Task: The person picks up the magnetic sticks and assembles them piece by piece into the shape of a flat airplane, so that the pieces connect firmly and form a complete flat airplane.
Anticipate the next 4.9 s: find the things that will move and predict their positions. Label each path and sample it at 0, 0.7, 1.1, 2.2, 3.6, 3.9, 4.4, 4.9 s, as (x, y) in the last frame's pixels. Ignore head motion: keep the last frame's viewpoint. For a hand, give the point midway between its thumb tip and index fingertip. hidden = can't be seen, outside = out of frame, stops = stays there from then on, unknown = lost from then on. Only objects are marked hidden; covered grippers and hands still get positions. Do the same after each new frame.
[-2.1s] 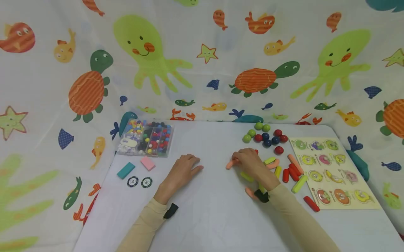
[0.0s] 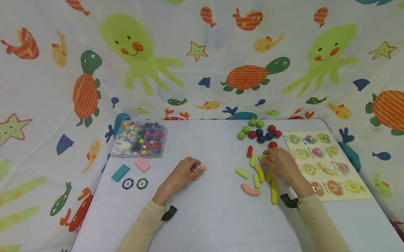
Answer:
pink curved magnetic stick: (200, 171) (200, 170) (199, 170) (199, 169) (194, 181) stops
pink curved magnetic stick: hidden (264, 161) (262, 151) (212, 165) (200, 166) (202, 165) (197, 162) (196, 162)
left hand: (199, 168) (198, 170) (198, 170) (197, 169) (197, 168) (195, 168) (190, 166) (189, 167)
right hand: (259, 159) (261, 163) (258, 152) (208, 166) (199, 165) (209, 157) (242, 146) (247, 151)

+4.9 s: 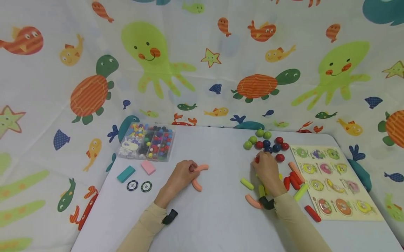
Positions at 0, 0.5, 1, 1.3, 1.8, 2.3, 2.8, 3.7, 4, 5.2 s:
short red magnetic stick: (257, 160) (253, 158) (226, 164) (217, 168) (214, 168) stops
short light green magnetic stick: (268, 163) (268, 163) (268, 163) (268, 163) (268, 163) (268, 163) (268, 163) (267, 163) (266, 161) (227, 172)
left hand: (194, 172) (195, 172) (196, 172) (196, 172) (196, 172) (197, 171) (196, 169) (202, 187) stops
right hand: (252, 161) (250, 159) (221, 165) (211, 169) (209, 170) (208, 168) (218, 161) (265, 162) (262, 162) (223, 174)

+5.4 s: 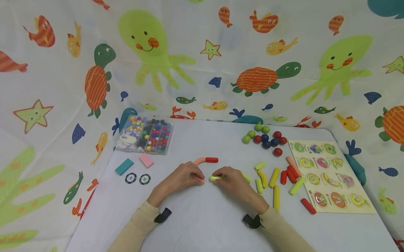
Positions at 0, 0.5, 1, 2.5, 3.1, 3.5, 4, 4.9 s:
left hand: (200, 182) (200, 182) (200, 182) (200, 183) (200, 183) (200, 173) (202, 160) (207, 160)
right hand: (210, 180) (205, 185) (203, 186) (208, 184) (207, 185) (214, 172) (244, 135) (240, 142)

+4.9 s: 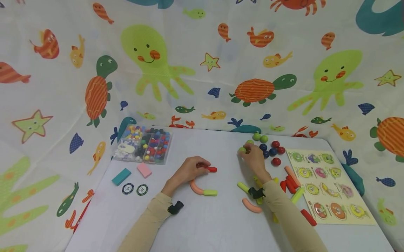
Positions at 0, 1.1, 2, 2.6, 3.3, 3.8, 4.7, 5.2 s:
green magnetic ball: (242, 150) (223, 169) stops
red magnetic ball: (254, 149) (254, 149) (254, 149) (254, 149) (243, 158) (244, 159) (228, 188) (225, 194)
left hand: (205, 169) (205, 168) (205, 168) (204, 170) (208, 190) stops
right hand: (239, 150) (219, 169) (216, 169) (233, 150) (239, 157) (239, 156) (221, 184) (216, 191)

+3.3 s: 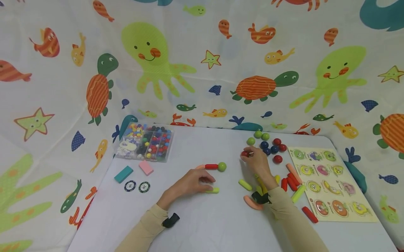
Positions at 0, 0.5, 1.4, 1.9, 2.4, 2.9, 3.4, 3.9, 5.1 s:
pink curved magnetic stick: hidden hidden hidden hidden (198, 185) (196, 183) (194, 183) (189, 185) (189, 186)
short light green magnetic stick: (213, 190) (213, 189) (213, 188) (213, 187) (211, 187) (211, 188) (208, 187) (203, 188) (202, 189)
red magnetic ball: (245, 155) (244, 154) (227, 180) (223, 188) (223, 187) (222, 188) (219, 188) (215, 189) (214, 190)
short light green magnetic stick: (260, 173) (260, 173) (260, 173) (260, 173) (260, 173) (260, 173) (260, 173) (260, 172) (232, 145)
left hand: (210, 188) (211, 192) (210, 190) (210, 189) (203, 171) (196, 167) (193, 168) (189, 168) (204, 164)
right hand: (241, 154) (240, 154) (223, 181) (218, 189) (218, 189) (234, 171) (256, 164) (256, 173) (229, 146)

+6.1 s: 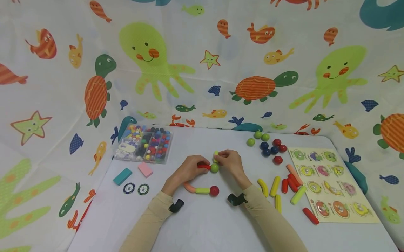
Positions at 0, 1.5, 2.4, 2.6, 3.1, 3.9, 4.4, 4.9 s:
green magnetic ball: (251, 142) (251, 142) (244, 143) (235, 142) (223, 146) (217, 150) stops
left hand: (205, 168) (205, 169) (209, 161) (211, 161) (213, 161) (212, 161) (212, 161) (208, 162)
right hand: (213, 156) (243, 136) (239, 141) (231, 140) (218, 145) (212, 148) (210, 148) (231, 138)

